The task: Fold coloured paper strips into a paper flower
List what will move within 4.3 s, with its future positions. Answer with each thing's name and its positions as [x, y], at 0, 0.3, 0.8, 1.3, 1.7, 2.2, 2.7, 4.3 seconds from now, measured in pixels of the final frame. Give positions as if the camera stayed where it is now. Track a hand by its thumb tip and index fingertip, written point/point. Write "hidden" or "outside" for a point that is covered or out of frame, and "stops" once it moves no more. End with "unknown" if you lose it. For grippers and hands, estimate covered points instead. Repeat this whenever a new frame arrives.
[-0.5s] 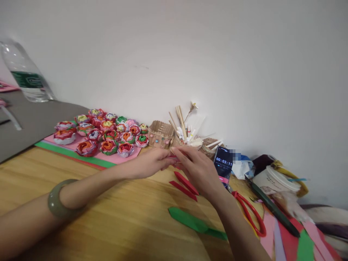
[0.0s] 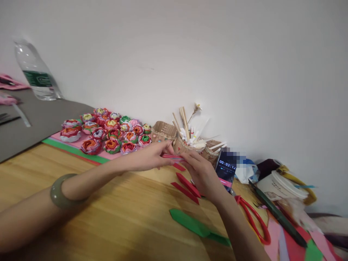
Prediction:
stack of folded paper strips with pink outer layer: [172, 157] [174, 151] [177, 147] [174, 147] [171, 149] [175, 151] [177, 171] [197, 226]
left hand: [177, 161]/[174, 158] [180, 155]/[177, 147] [184, 154]/[180, 137] [179, 146]/[178, 141] [174, 144]/[178, 145] [173, 146]/[177, 145] [173, 175]/[177, 176] [195, 226]/[206, 229]
right hand: [185, 162]/[176, 158] [187, 157]/[180, 152] [189, 157]/[184, 152] [181, 161]/[179, 153] [182, 162]/[176, 152] [186, 160]/[177, 152] [178, 172]/[172, 176] [198, 220]/[211, 247]

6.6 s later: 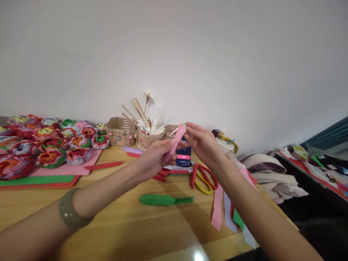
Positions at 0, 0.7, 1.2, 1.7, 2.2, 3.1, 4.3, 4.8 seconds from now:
stack of folded paper strips with pink outer layer: [176, 141] [150, 138] [136, 130] [132, 135] [134, 137] [137, 139] [137, 136] [140, 136]
thin thread: hidden hidden hidden hidden hidden [210, 133] [137, 146] [137, 151]
left hand: [175, 141]/[182, 145] [154, 136]/[162, 141] [139, 130]/[145, 134] [135, 133]/[140, 139] [135, 135]/[141, 139] [141, 138]/[142, 148] [138, 135]/[147, 138] [140, 138]/[150, 136]
right hand: [186, 129]/[187, 124] [210, 135]/[211, 131] [222, 151]/[219, 151] [200, 140]/[195, 140] [189, 146]/[189, 143] [216, 134]/[208, 133] [144, 142]/[135, 145] [132, 148]/[144, 167]

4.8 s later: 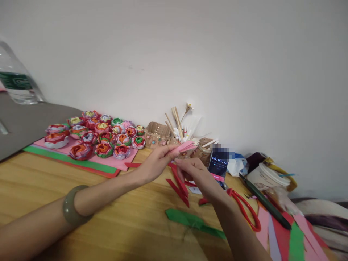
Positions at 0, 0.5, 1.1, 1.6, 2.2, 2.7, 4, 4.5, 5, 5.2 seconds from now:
stack of folded paper strips with pink outer layer: [181, 149] [181, 149] [178, 147] [178, 148] [180, 150] [181, 149] [186, 180] [184, 165] [183, 151] [182, 149]
thin thread: [178, 164] [177, 164] [179, 153] [179, 154] [181, 155] hidden [182, 165] [178, 157] stops
left hand: [182, 151]/[190, 150] [185, 151]/[190, 157] [182, 150]/[187, 155] [182, 150]/[187, 152] [180, 153]/[181, 138] unknown
right hand: [175, 160]/[184, 184] [176, 158]/[176, 176] [182, 154]/[176, 163] [181, 156]/[177, 166] [183, 155]/[179, 164] [180, 158]/[177, 169] [182, 163]/[183, 168] [180, 161]/[175, 165] [179, 162]/[175, 160] [181, 162]/[176, 159]

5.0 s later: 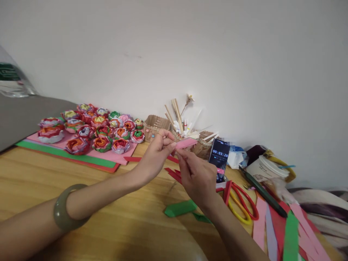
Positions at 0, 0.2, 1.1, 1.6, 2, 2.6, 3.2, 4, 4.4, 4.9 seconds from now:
stack of folded paper strips with pink outer layer: [184, 144] [183, 142] [187, 175] [185, 158] [183, 147] [183, 146] [183, 147] [181, 148] [176, 148] [174, 155]
thin thread: [176, 150] [177, 149] [183, 162] [178, 153] [174, 153] hidden hidden [185, 153] [183, 151] hidden
left hand: [176, 143]/[174, 141] [176, 140]/[172, 138] [183, 165]/[183, 160] [175, 152]/[177, 150] [176, 145]/[172, 142] [179, 142]/[174, 141] [180, 146]/[180, 156] [184, 150]/[184, 156] [181, 148]/[179, 152] [177, 152]/[179, 157]
right hand: [180, 156]/[176, 153] [182, 156]/[177, 152] [183, 159]/[182, 165] [181, 155]/[180, 159] [180, 159]/[174, 159] [182, 152]/[180, 147] [180, 153]/[179, 159] [189, 151]/[187, 154] [187, 155]/[184, 148] [190, 153]/[189, 152]

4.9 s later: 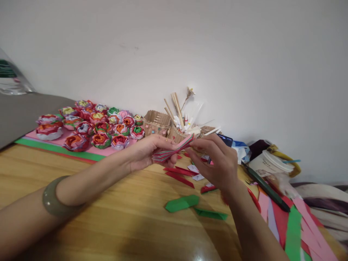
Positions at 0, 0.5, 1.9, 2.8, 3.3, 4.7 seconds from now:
stack of folded paper strips with pink outer layer: [174, 150] [173, 151] [176, 146] [179, 150] [180, 151] [180, 141]
left hand: [178, 147]/[180, 152] [177, 149]/[176, 154] [179, 143]/[179, 151] [185, 145]/[183, 150] [179, 141]/[180, 146] [181, 147]/[178, 147]
right hand: [191, 148]/[189, 147] [196, 152]/[193, 151] [189, 154]/[182, 148] [189, 151]/[185, 152] [184, 146]/[186, 154] [182, 146]/[182, 151]

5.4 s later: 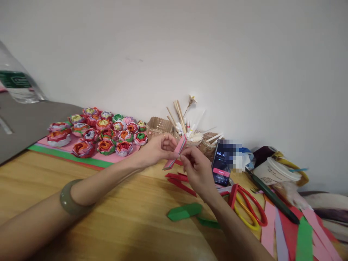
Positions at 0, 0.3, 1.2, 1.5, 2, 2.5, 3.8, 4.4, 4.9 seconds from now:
stack of folded paper strips with pink outer layer: [176, 153] [178, 153] [176, 158] [172, 158] [182, 153] [178, 158] [200, 154] [211, 169] [195, 163]
scissors with red and yellow handles: [245, 205] [245, 205] [245, 205] [245, 205] [245, 205] hidden [245, 235] [234, 218] [261, 209]
thin thread: [179, 156] [182, 151] [180, 154] hidden hidden hidden [278, 217] [278, 217] hidden
left hand: [182, 156]/[177, 150] [174, 142]/[175, 148] [175, 148]/[177, 154] [175, 140]/[173, 156] [179, 159]/[183, 156] [182, 165]/[181, 156] [206, 162]/[198, 152] [223, 180]/[211, 167] [202, 168]/[197, 156]

